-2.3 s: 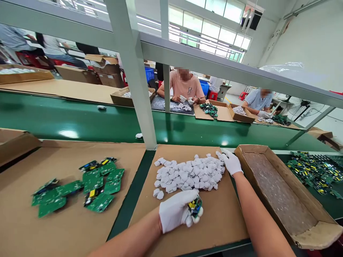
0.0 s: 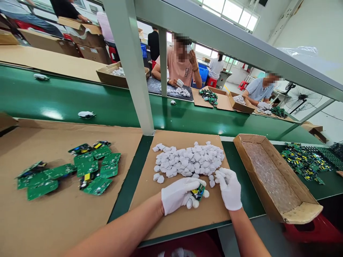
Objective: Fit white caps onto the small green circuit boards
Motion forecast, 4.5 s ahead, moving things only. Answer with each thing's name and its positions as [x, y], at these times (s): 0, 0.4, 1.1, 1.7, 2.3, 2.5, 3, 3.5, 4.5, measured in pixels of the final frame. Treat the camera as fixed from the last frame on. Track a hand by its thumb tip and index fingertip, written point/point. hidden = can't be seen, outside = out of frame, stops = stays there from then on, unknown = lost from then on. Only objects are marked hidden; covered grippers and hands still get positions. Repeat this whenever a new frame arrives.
small green circuit board: [198, 191] [196, 189] [196, 186] [198, 183] [198, 180] [198, 179] [197, 177] [192, 177] [198, 178]
white cap: [218, 179] [218, 192] hidden hidden [203, 182] [202, 182] [202, 181] [201, 182] [199, 186]
left hand: [201, 181]/[205, 184] [199, 179]/[203, 182] [197, 177]/[204, 177] [199, 180]/[204, 177] [201, 182]/[206, 174] [202, 183]/[206, 173] [200, 181]/[206, 176] [202, 180]/[201, 183] [202, 182]/[206, 182]
right hand: [220, 175]/[223, 170] [218, 199]/[215, 188] [206, 228]/[208, 195] [221, 200]/[216, 189] [207, 187]/[206, 180] [207, 187]/[206, 181] [202, 186]/[202, 173] [197, 186]/[198, 174] [200, 181]/[196, 172]

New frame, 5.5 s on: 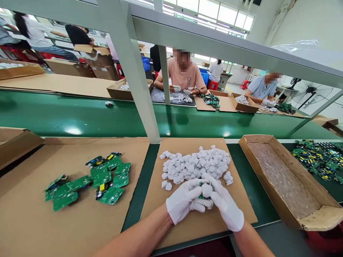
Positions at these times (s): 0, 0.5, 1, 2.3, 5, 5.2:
small green circuit board: [205, 191] [206, 187] [204, 182] [205, 185] [130, 133] [130, 133]
small green circuit board: [122, 176] [122, 176] [122, 176] [122, 176] [147, 153] [189, 169]
white cap: [207, 191] [206, 189] [205, 187] [201, 185] [129, 131] [129, 131]
left hand: [204, 189]/[210, 187] [207, 187]/[213, 190] [210, 187]/[215, 186] [204, 181]/[211, 185] [151, 158]/[150, 151] [193, 170]/[194, 165]
right hand: [204, 191]/[202, 174] [207, 186]/[202, 175] [209, 184]/[205, 174] [203, 191]/[204, 172] [233, 175]/[230, 171] [231, 176]/[228, 172]

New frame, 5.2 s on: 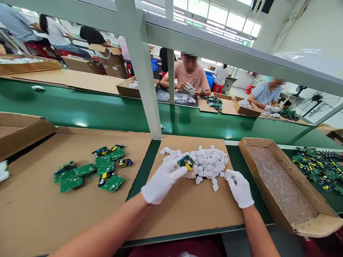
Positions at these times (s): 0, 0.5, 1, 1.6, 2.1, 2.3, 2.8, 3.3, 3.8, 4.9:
small green circuit board: [186, 163] [204, 177] [203, 181] [202, 185] [202, 183] [201, 182] [200, 181] [202, 181] [202, 177] [202, 177]
white cap: [227, 176] [229, 177] hidden hidden hidden hidden [192, 210] [210, 185] [208, 183] hidden
left hand: [191, 166]/[192, 161] [203, 180]/[207, 180] [205, 179]/[210, 178] [205, 183]/[207, 181] [204, 181]/[206, 178] [203, 180]/[206, 177] [200, 179]/[204, 172] [208, 190]/[209, 184] [204, 179]/[207, 178] [206, 183]/[209, 181]
right hand: [228, 177]/[226, 173] [231, 173]/[231, 173] [237, 183]/[234, 174] [221, 208]/[224, 187] [221, 212]/[223, 188] [228, 202]/[226, 187] [199, 209]/[196, 204] [221, 178]/[214, 178] [213, 185]/[214, 181] [208, 185]/[205, 180]

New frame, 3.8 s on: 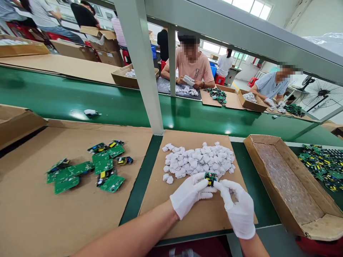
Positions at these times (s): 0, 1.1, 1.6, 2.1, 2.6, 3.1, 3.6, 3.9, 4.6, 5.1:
small green circuit board: [211, 179] [210, 180] [211, 182] [212, 184] [209, 183] [213, 187] [213, 182] [214, 184] [214, 184] [211, 182]
left hand: [212, 181]/[214, 178] [214, 186]/[217, 183] [215, 182]/[213, 190] [212, 181]/[212, 190] [216, 186]/[214, 189] [216, 186]/[216, 191] [217, 184]/[220, 190] [218, 189]/[219, 189] [215, 183]/[217, 188] [217, 186]/[216, 190]
right hand: [221, 187]/[222, 183] [215, 187]/[212, 181] [210, 189]/[215, 170] [208, 193]/[216, 172] [209, 195]/[210, 175] [210, 188]/[209, 175] [215, 185]/[211, 172] [213, 183]/[211, 170] [211, 186]/[208, 173] [214, 181]/[207, 173]

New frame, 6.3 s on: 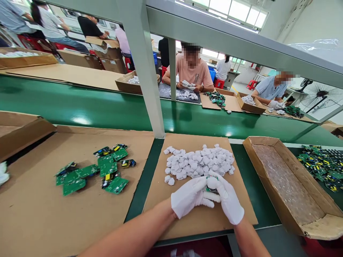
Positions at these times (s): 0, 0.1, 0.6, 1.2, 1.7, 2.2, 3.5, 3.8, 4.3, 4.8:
small green circuit board: [211, 186] [213, 184] [209, 182] [186, 124] [158, 126] stops
small green circuit board: [128, 163] [128, 163] [128, 163] [128, 163] [129, 161] [130, 158] [211, 192] [209, 187] [210, 188] [207, 184]
white cap: [212, 183] hidden hidden hidden [158, 124] stops
white cap: hidden hidden hidden hidden hidden hidden hidden hidden [239, 180] [213, 189]
left hand: [211, 180]/[218, 187] [212, 181]/[217, 187] [215, 187]/[216, 188] [190, 125]/[188, 124] [153, 151]/[159, 147] [134, 164]/[137, 157] [216, 198]/[213, 200] [214, 192]/[210, 193] [212, 191]/[213, 189] [212, 192]/[215, 180]
right hand: [215, 181]/[208, 172] [212, 183]/[209, 171] [214, 184]/[210, 170] [222, 178]/[221, 166] unknown

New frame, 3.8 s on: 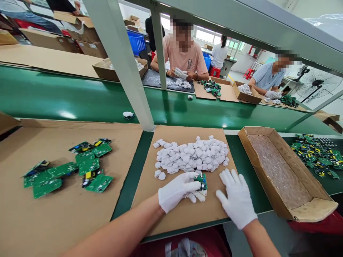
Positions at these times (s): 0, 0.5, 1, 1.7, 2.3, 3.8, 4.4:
small green circuit board: [200, 183] [202, 183] [198, 179] [198, 178] [195, 177] [195, 178] [198, 177]
white cap: hidden [233, 172] [206, 183] [203, 183] hidden [197, 181] [200, 182]
left hand: [206, 187]/[203, 188] [204, 186]/[206, 183] [204, 187]/[208, 174] [204, 182]/[209, 177] [203, 182]/[205, 181] [204, 180]/[203, 183] [204, 179]/[206, 187]
right hand: [216, 198]/[217, 178] [232, 177]/[229, 167] [211, 188]/[210, 182] [205, 184]/[203, 176] [200, 185]/[196, 175] [199, 185]/[205, 163] [204, 180]/[198, 169]

